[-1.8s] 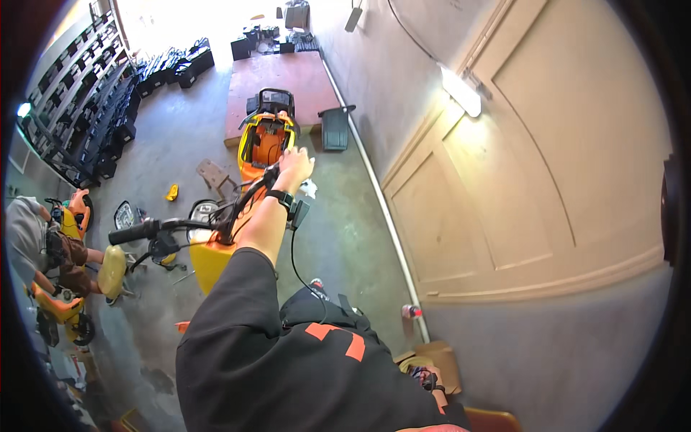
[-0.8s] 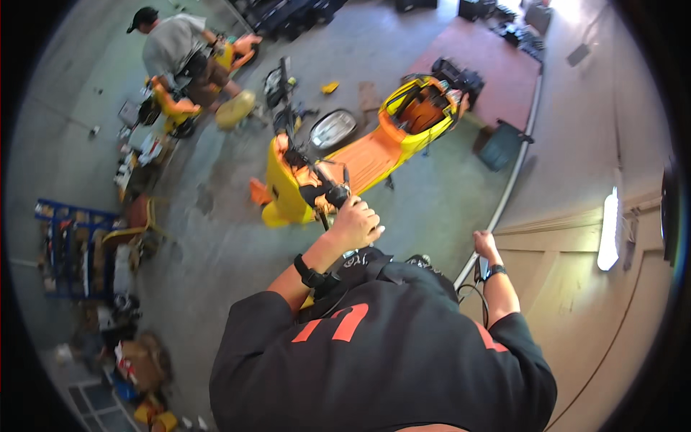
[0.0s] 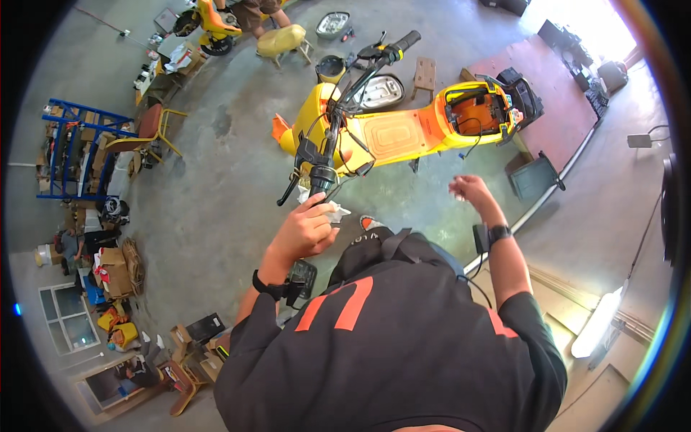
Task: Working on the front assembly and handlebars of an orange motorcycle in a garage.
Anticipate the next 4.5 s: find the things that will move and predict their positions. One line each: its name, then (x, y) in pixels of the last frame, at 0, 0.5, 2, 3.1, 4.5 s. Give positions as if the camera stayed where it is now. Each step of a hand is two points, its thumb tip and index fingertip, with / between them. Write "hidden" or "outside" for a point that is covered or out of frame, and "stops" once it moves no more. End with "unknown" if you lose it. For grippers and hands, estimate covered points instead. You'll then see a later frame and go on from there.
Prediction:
black scooter handlebar: (339, 110) (329, 96) (334, 122) stops
small thin metal tool: (450, 190) (393, 131) (333, 147) hidden hidden
left hand: (334, 228)/(323, 234) (324, 227)/(316, 232) (338, 168)/(315, 157) (336, 155)/(332, 148) (341, 153)/(335, 148)
right hand: (457, 177)/(452, 178) (391, 121)/(392, 128) (332, 147)/(329, 151) (332, 150)/(331, 150) (339, 137)/(340, 142)

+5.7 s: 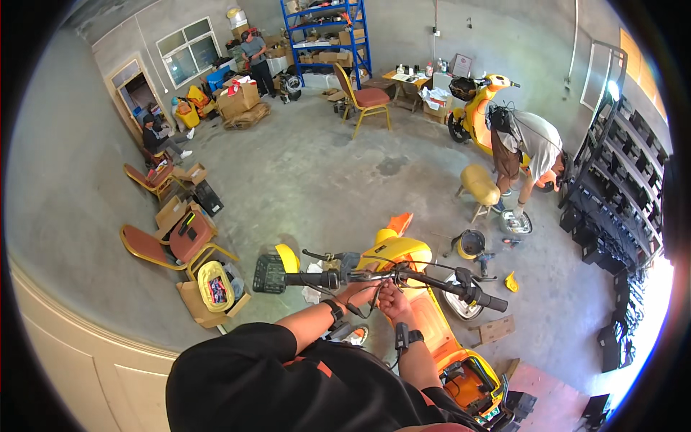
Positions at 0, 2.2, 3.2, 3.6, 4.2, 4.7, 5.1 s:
right hand: (392, 281)/(388, 286) (383, 277)/(379, 281) (384, 275)/(382, 281) (379, 279)/(378, 280) stops

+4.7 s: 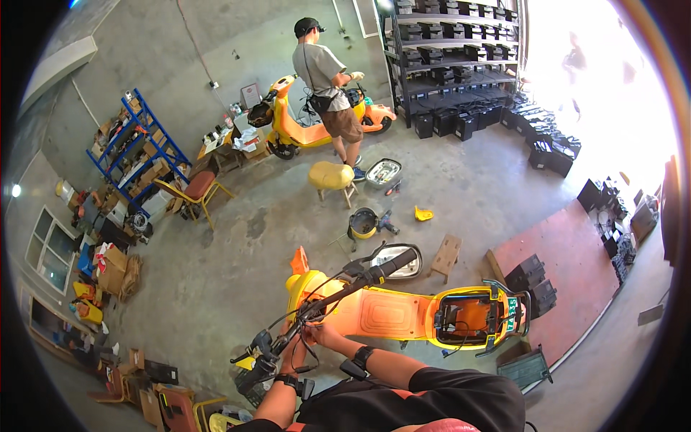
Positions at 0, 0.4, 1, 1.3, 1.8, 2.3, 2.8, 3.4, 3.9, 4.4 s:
right hand: (305, 326)/(304, 327) (307, 327)/(308, 327) (312, 327)/(309, 327) (310, 326)/(308, 327) (311, 324)/(310, 329) (312, 320)/(310, 322) (315, 326)/(311, 324) (311, 323)/(313, 320) (316, 319)/(316, 323) (320, 319)/(320, 322)

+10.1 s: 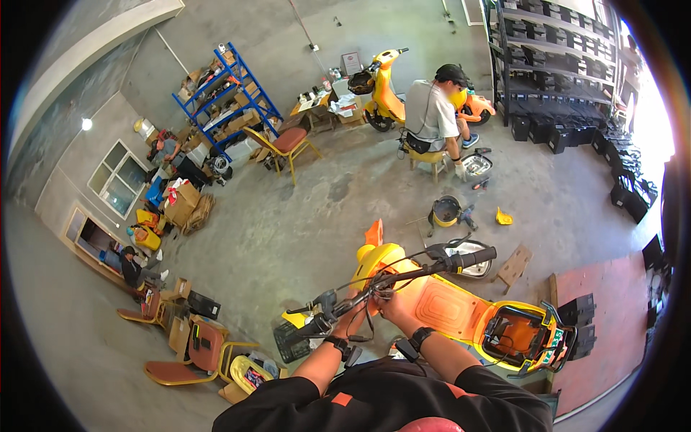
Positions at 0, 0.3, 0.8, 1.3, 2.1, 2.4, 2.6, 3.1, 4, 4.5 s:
small thin metal tool: hidden hidden hidden hidden (414, 303) (459, 327) (471, 350) (468, 360) hidden hidden
left hand: (365, 303)/(367, 298) (369, 298)/(372, 290) (371, 296)/(374, 290) (376, 298)/(373, 293) (371, 293)/(369, 296) (374, 294)/(368, 288) (373, 307)/(370, 304) (330, 380)/(328, 382) (300, 411)/(302, 409) (276, 404)/(273, 407)
right hand: (374, 296)/(374, 299) (375, 297)/(375, 297) (377, 295)/(374, 294) (378, 296)/(375, 296) (417, 304)/(417, 307) (461, 327)/(459, 331) (473, 343)/(473, 349) (471, 359)/(467, 360) (414, 302)/(416, 302) (405, 321)/(412, 314)

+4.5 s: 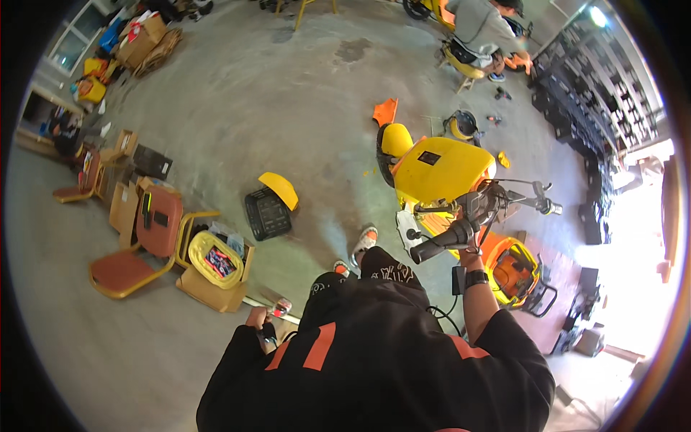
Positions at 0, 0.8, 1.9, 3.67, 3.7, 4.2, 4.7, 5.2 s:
yellow front fairing panel: (441, 168) (441, 168) (441, 168) (452, 173) (450, 171) (449, 169) (457, 167) (455, 162)
left hand: (267, 308)/(265, 312) (314, 152)/(314, 158) (446, 127)/(441, 132) (465, 164)/(481, 163) (464, 164)/(481, 162) (464, 160)/(479, 159) (470, 161)/(486, 166) (464, 171)/(483, 180)
right hand: (461, 229)/(465, 223) (440, 224)/(452, 219) (407, 207)/(402, 214) (441, 199)/(437, 224) (440, 199)/(436, 224) (439, 196)/(435, 221) (453, 196)/(458, 217) (458, 189)/(462, 201)

